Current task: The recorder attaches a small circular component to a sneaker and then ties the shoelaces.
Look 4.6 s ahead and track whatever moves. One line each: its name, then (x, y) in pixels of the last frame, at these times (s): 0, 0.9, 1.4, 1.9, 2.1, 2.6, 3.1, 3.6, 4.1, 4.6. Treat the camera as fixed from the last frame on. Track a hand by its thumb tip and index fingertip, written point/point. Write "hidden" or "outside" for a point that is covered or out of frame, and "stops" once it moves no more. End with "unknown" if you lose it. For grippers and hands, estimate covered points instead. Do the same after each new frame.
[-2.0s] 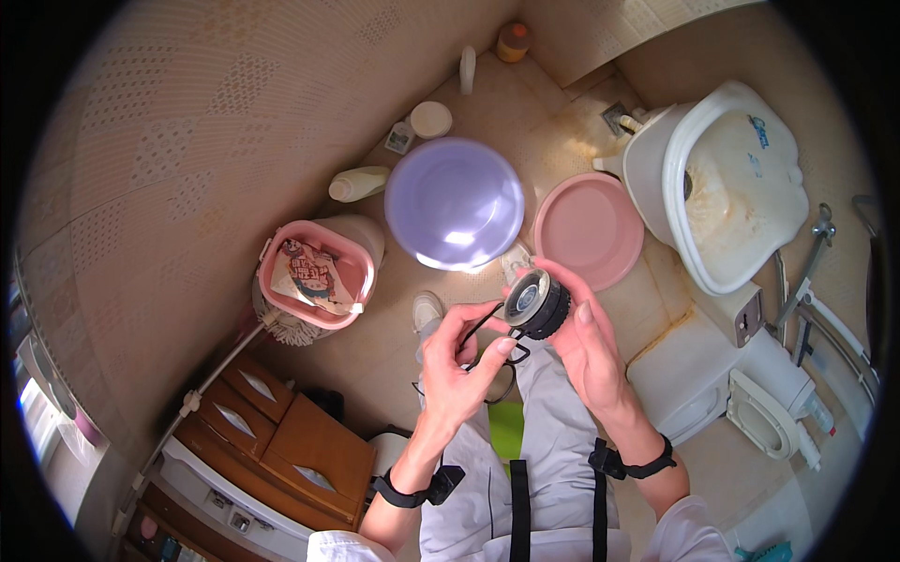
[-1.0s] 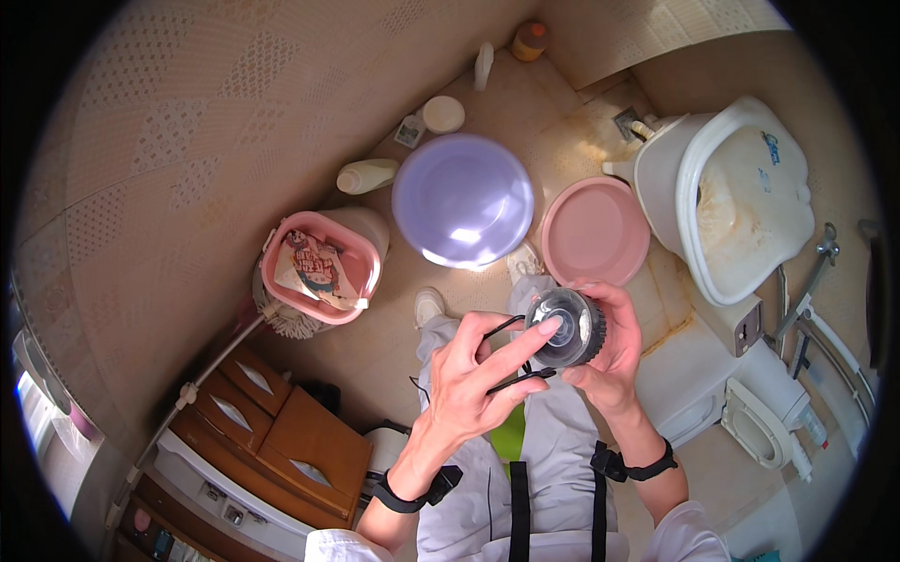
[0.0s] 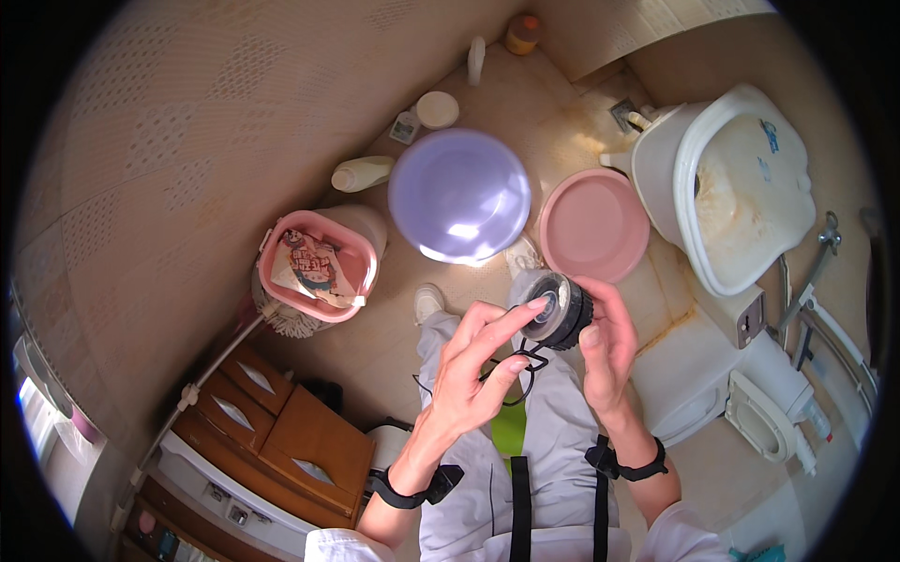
black suction-cup wire hook: (550, 319) (551, 304) (568, 277) (587, 214) (562, 145) outside outside outside outside outside
left hand: (528, 357)/(530, 304) (533, 348)/(525, 288) (495, 283)/(483, 248) (491, 246)/(490, 221) (548, 233)/(498, 169) outside (344, 12)/outside (348, 20)/outside (380, 11)/(439, 3) (361, 5)/outside
right hand: (573, 335)/(575, 275) (563, 322)/(589, 255) (580, 263)/(590, 235) (582, 206)/(612, 184) (536, 150)/(596, 107) unknown

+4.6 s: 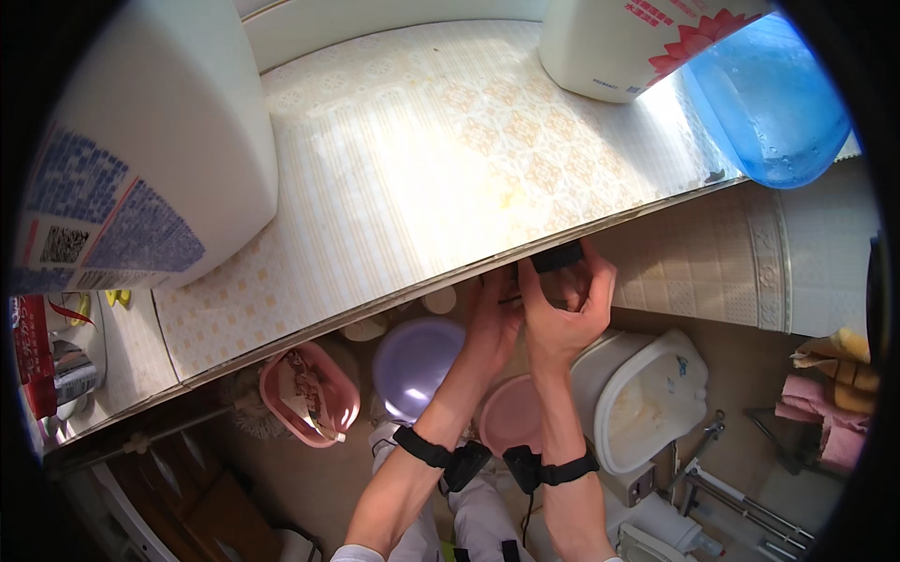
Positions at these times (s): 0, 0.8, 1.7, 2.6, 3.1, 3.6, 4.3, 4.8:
black suction-cup wire hook: (554, 259) (540, 251) (543, 276) (547, 274) (535, 253) (521, 241) (523, 234) (529, 236)
left hand: (484, 262)/(511, 255) (544, 282)/(539, 267) (553, 289)/(548, 265) (541, 286)/(532, 264) (543, 270)/(528, 272) (529, 260)/(522, 252) (539, 260)/(531, 246) (541, 263)/(536, 253)
right hand: (522, 258)/(576, 231) (524, 268)/(579, 242) (560, 257)/(577, 245) (522, 280)/(581, 257) (530, 270)/(572, 256) (526, 262)/(580, 243) (514, 255)/(559, 250) (530, 248)/(559, 263)

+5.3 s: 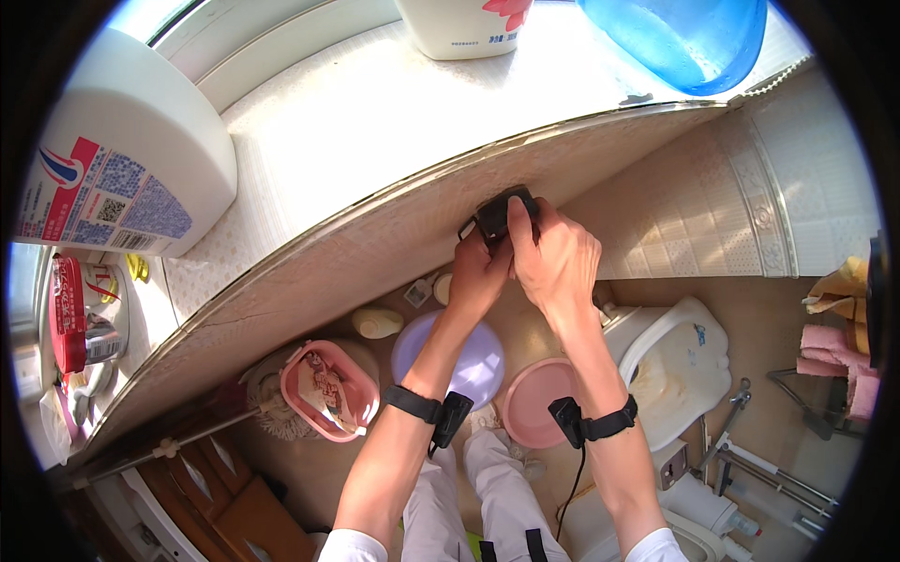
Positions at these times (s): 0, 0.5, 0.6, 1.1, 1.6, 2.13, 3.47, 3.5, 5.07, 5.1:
black suction-cup wire hook: (499, 214) (506, 217) (505, 217) (505, 221) (508, 220) (509, 218) (492, 212) (494, 215) (466, 239) (463, 244)
left hand: (512, 240)/(511, 230) (513, 240)/(510, 234) (511, 238)/(508, 231) (514, 240)/(516, 235) (514, 237)/(515, 236) (513, 237)/(514, 232) (512, 234)/(512, 232) (512, 234)/(511, 232) (503, 267)/(486, 246) (501, 270)/(485, 251)
right hand: (502, 207)/(530, 232) (495, 226)/(528, 237) (491, 230)/(530, 241) (486, 231)/(533, 239) (499, 223)/(529, 241) (489, 232)/(533, 232) (477, 236)/(535, 239) (477, 235)/(534, 239) (583, 196)/(569, 166) (583, 199)/(568, 168)

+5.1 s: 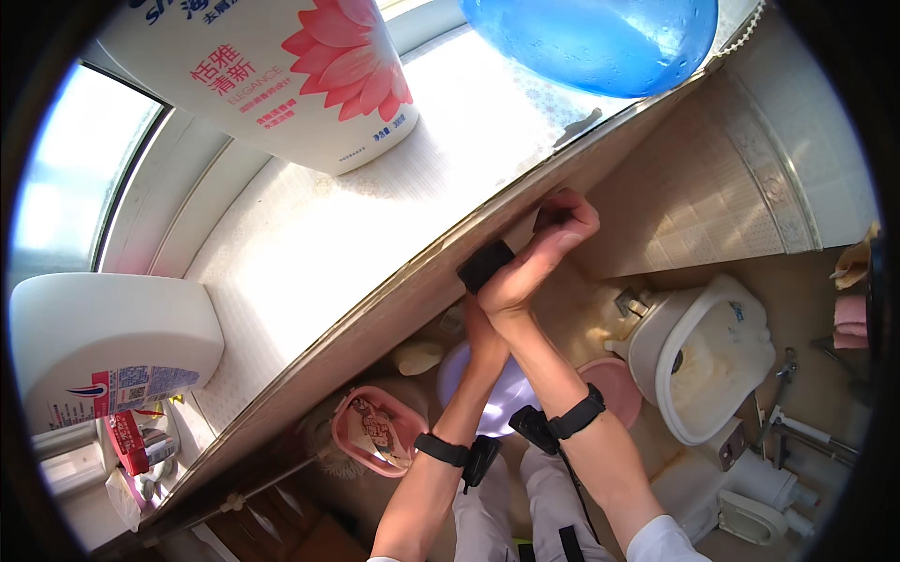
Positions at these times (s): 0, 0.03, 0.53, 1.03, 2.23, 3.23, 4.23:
black suction-cup wire hook: (484, 266) (479, 269) (478, 266) (477, 279) (490, 312) stops
purple plastic basin: (485, 388) (485, 388) (485, 388) (485, 388) (485, 388) (532, 410) (609, 427)
left hand: (517, 297)/(499, 277) (516, 300)/(500, 282) (513, 311)/(494, 290) (516, 298)/(493, 274) (453, 423)/(432, 411) (453, 453)/(457, 451) (491, 506)/(458, 456)
right hand: (564, 238)/(550, 198) (565, 242)/(550, 200) (575, 229)/(548, 199) (603, 235)/(563, 196) (561, 385)/(564, 373) (614, 396)/(604, 396) (705, 350)/(691, 342)

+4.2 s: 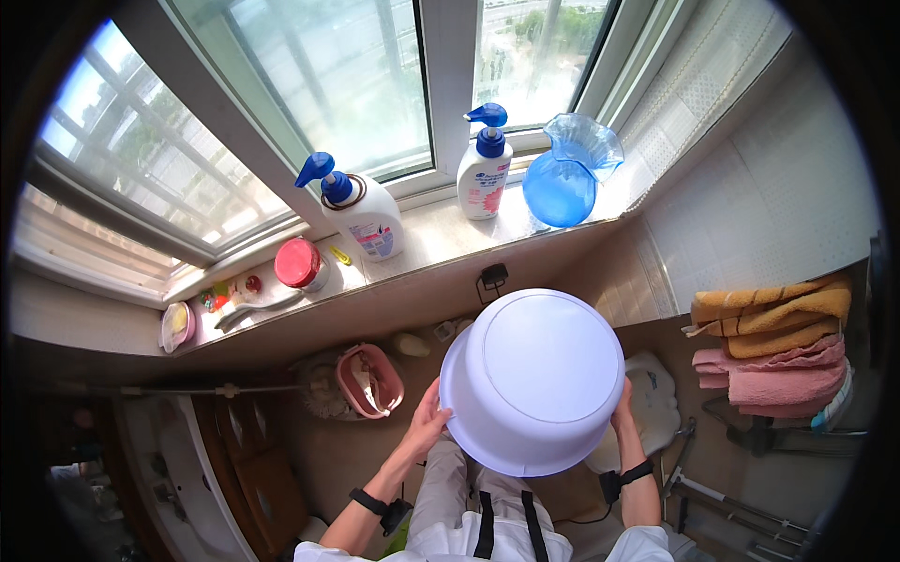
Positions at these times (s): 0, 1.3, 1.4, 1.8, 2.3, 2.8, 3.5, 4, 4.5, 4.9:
black suction-cup wire hook: (492, 280) (492, 280) (492, 280) (492, 280) (492, 280) (492, 280) (492, 280) (492, 280) (492, 280) (505, 333)
purple plastic basin: (532, 381) (511, 366) (515, 368) (520, 374) (521, 417) (497, 390) (471, 390) (466, 382) stops
left hand: (452, 411)/(442, 377) (430, 404)/(425, 350) (433, 409)/(429, 355) (442, 413)/(438, 360) (444, 403)/(455, 394) (429, 405)/(425, 379) (422, 410)/(415, 395) (424, 402)/(414, 391) (417, 392)/(411, 385) (424, 391)/(417, 382)
right hand: (608, 374)/(600, 368) (586, 351)/(586, 331) (591, 349)/(590, 329) (595, 362)/(595, 344) (610, 382)/(593, 390) (551, 415)/(563, 391) (513, 402)/(516, 387) (505, 395)/(512, 384) (507, 367)/(511, 363) (499, 343)/(505, 332)

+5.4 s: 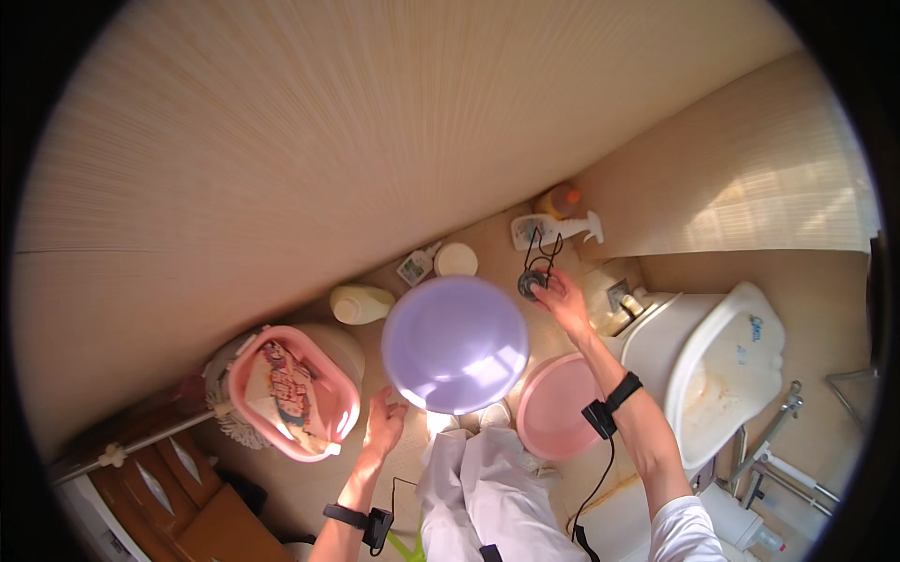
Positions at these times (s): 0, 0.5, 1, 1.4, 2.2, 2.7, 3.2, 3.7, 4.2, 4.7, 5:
left hand: (402, 402)/(384, 386) (336, 480)/(333, 457) (238, 528)/(250, 507) (258, 550)/(266, 534) outside/(244, 548) outside outside outside outside outside unknown
right hand: (533, 286)/(537, 269) (832, 413)/(822, 300) unknown

